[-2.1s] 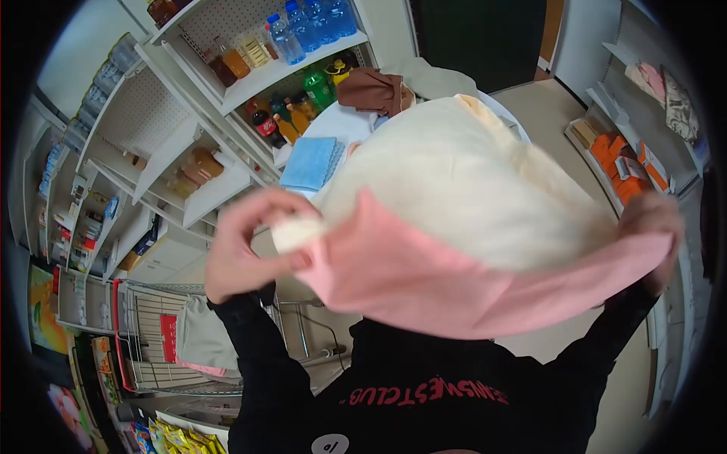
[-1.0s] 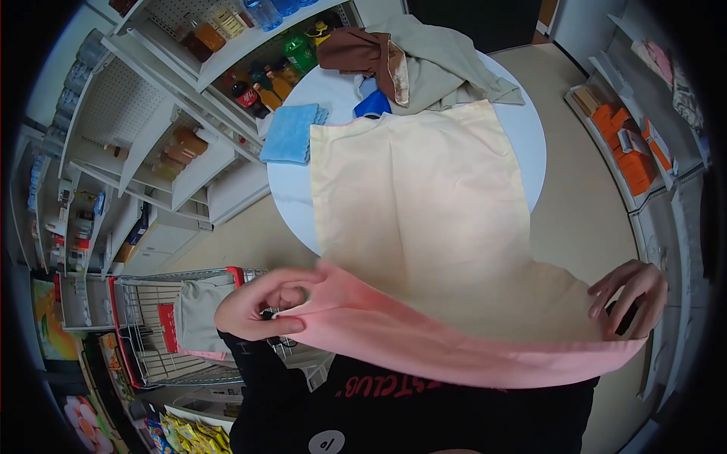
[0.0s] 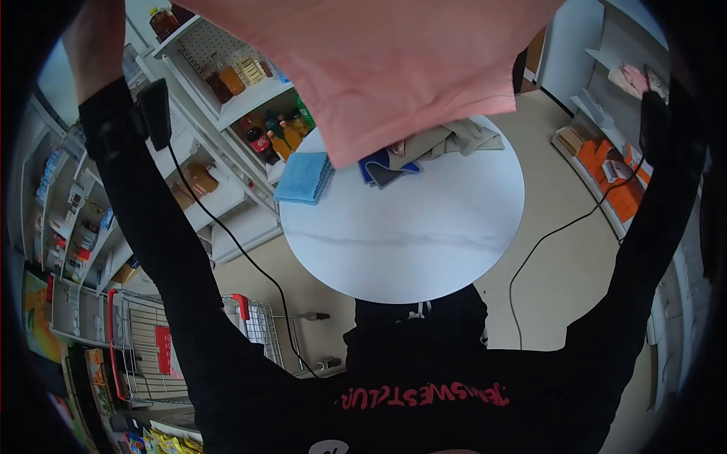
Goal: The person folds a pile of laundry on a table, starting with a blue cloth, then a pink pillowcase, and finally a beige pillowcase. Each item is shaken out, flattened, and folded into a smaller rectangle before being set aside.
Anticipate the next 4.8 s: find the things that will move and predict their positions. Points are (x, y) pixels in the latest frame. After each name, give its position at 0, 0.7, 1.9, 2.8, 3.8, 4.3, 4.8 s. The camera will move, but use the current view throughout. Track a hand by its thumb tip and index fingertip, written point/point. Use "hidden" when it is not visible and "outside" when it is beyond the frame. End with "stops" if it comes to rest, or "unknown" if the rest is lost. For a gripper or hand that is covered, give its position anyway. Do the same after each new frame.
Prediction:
pink and cream pillowcase: (392, 57) (409, 243) (418, 258) (417, 228) (418, 213) (427, 215) (427, 217)

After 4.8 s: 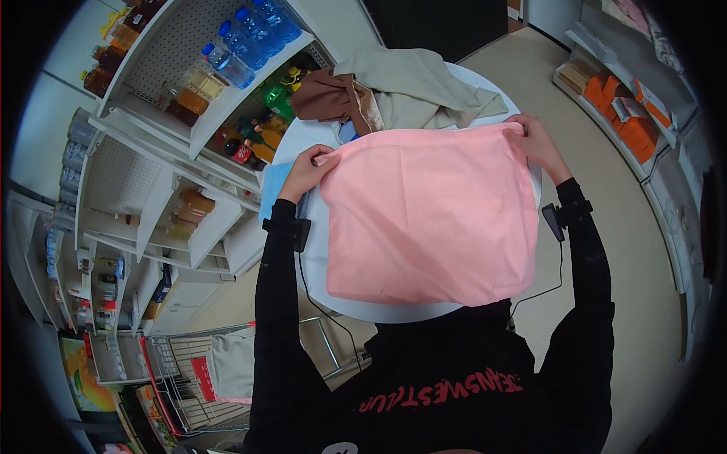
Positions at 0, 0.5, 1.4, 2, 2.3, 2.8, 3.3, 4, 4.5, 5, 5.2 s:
pink and cream pillowcase: (429, 213) (429, 214) (389, 157) (306, 222) (389, 224) (401, 211) (398, 213) (408, 216) (405, 217) (409, 220) (411, 219)
left hand: (336, 157)/(334, 155) (326, 158)/(325, 154) (179, 141)/(185, 126) (92, 247)/(88, 217) (212, 159)/(208, 144) (388, 256)/(381, 216) (353, 259)/(339, 224) (337, 239)/(317, 212) (336, 283)/(314, 270) (324, 305)/(315, 302) (318, 301)/(319, 299)
right hand: (508, 132)/(509, 125) (507, 133)/(503, 128) (574, 21)/(561, 3) unknown

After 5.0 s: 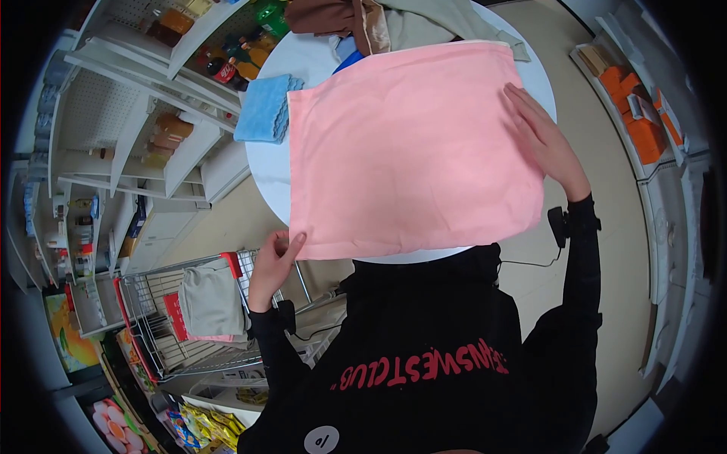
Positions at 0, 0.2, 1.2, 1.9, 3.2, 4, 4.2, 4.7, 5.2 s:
pink and cream pillowcase: (411, 153) (417, 152) (466, 134) (479, 128) (485, 137) (461, 153) (459, 158) (451, 156) (457, 153)
left hand: (303, 241)/(293, 235) (297, 236)/(298, 234) (390, 187)/(411, 144) (352, 19)/(359, 12) (452, 41)/(454, 27) (409, 196)/(394, 165) (428, 231)/(439, 178) (413, 268)/(440, 222) (403, 259)/(424, 235)
right hand: (518, 119)/(506, 93) (530, 100)/(515, 81) (504, 185)/(493, 150) (514, 188)/(504, 162) (545, 190)/(550, 156) (531, 233)/(521, 191) (484, 142)/(458, 101) (427, 107)/(399, 77) (523, 250)/(514, 232)

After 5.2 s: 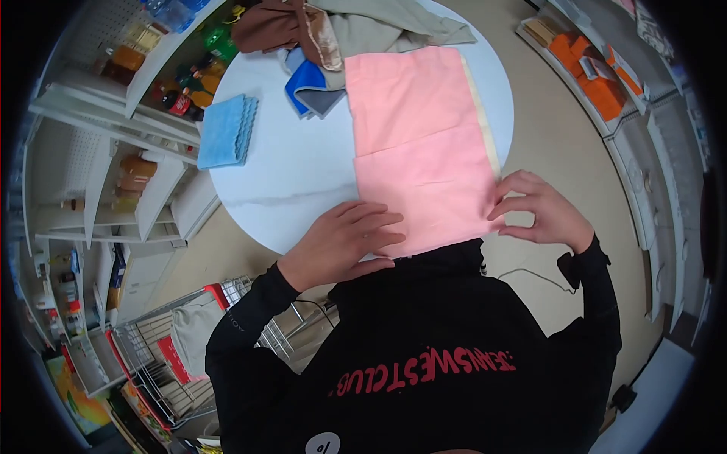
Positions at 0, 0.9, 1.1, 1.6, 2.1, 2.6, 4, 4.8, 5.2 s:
pink and cream pillowcase: (423, 148) (424, 158) (422, 157) (420, 155) (426, 166) (417, 149) (413, 147) stops
left hand: (387, 264)/(404, 235) (392, 259)/(396, 251) (381, 268)/(399, 248) (369, 257)/(390, 230) (367, 189)/(372, 170) (364, 125)/(359, 112) (433, 213)/(440, 160) (347, 126)/(343, 119) (355, 129)/(352, 117)
right hand: (507, 231)/(494, 216) (500, 230)/(490, 217) (495, 228)/(473, 217) (489, 223)/(463, 212) (504, 159)/(492, 120) (459, 111)/(445, 75) (434, 108)/(419, 83) (422, 152)/(408, 111) (422, 153)/(408, 112)

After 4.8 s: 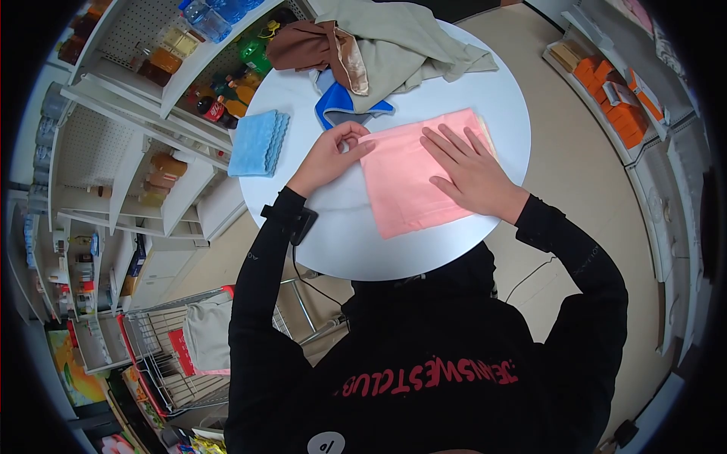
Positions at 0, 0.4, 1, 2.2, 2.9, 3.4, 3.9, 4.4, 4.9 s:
pink and cream pillowcase: (426, 173) (428, 173) (426, 173) (408, 189) (410, 184) (412, 183) (414, 176) (415, 165) (417, 195)
left hand: (370, 149)/(367, 142) (377, 152)/(376, 141) (371, 154)/(356, 146) (372, 143)/(361, 123) (392, 235)/(402, 192) (384, 241)/(391, 218) (388, 227)/(391, 193) (368, 164)/(373, 176) (369, 235)/(384, 221)
right hand: (439, 178)/(427, 138) (438, 179)/(427, 139) (441, 181)/(431, 141) (455, 141)/(444, 118) (457, 193)/(440, 164) (454, 234)/(433, 209) (457, 186)/(450, 179) (453, 140)/(447, 150) (483, 235)/(461, 230)

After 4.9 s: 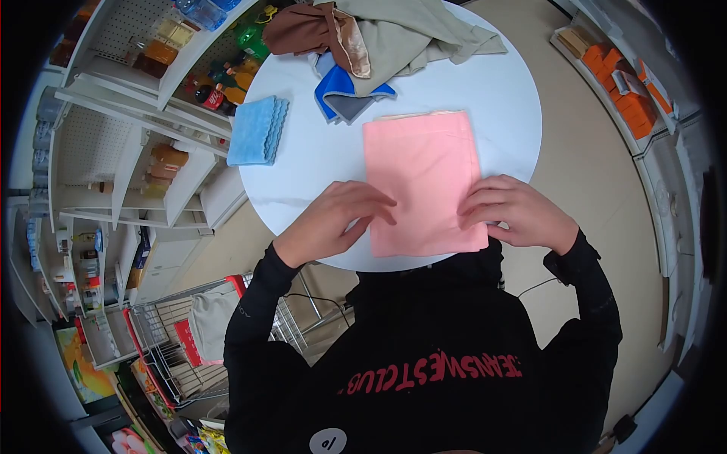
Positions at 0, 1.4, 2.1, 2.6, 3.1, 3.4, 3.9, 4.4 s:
pink and cream pillowcase: (424, 185) (423, 111) (408, 155) (408, 168) (418, 155) (413, 154) (421, 162) (425, 167)
left hand: (373, 226)/(389, 212) (368, 170)/(372, 144) (361, 200)/(364, 191) (361, 219)/(362, 210) (377, 206)/(387, 178) (375, 204)/(384, 176) (360, 188)/(392, 173) (365, 202)/(398, 186)
right hand: (492, 227)/(469, 223) (490, 94)/(482, 73) (477, 192)/(472, 184) (473, 220)/(471, 209) (477, 118)/(467, 105) (452, 122)/(442, 115) (446, 124)/(439, 115) (448, 113)/(440, 104)

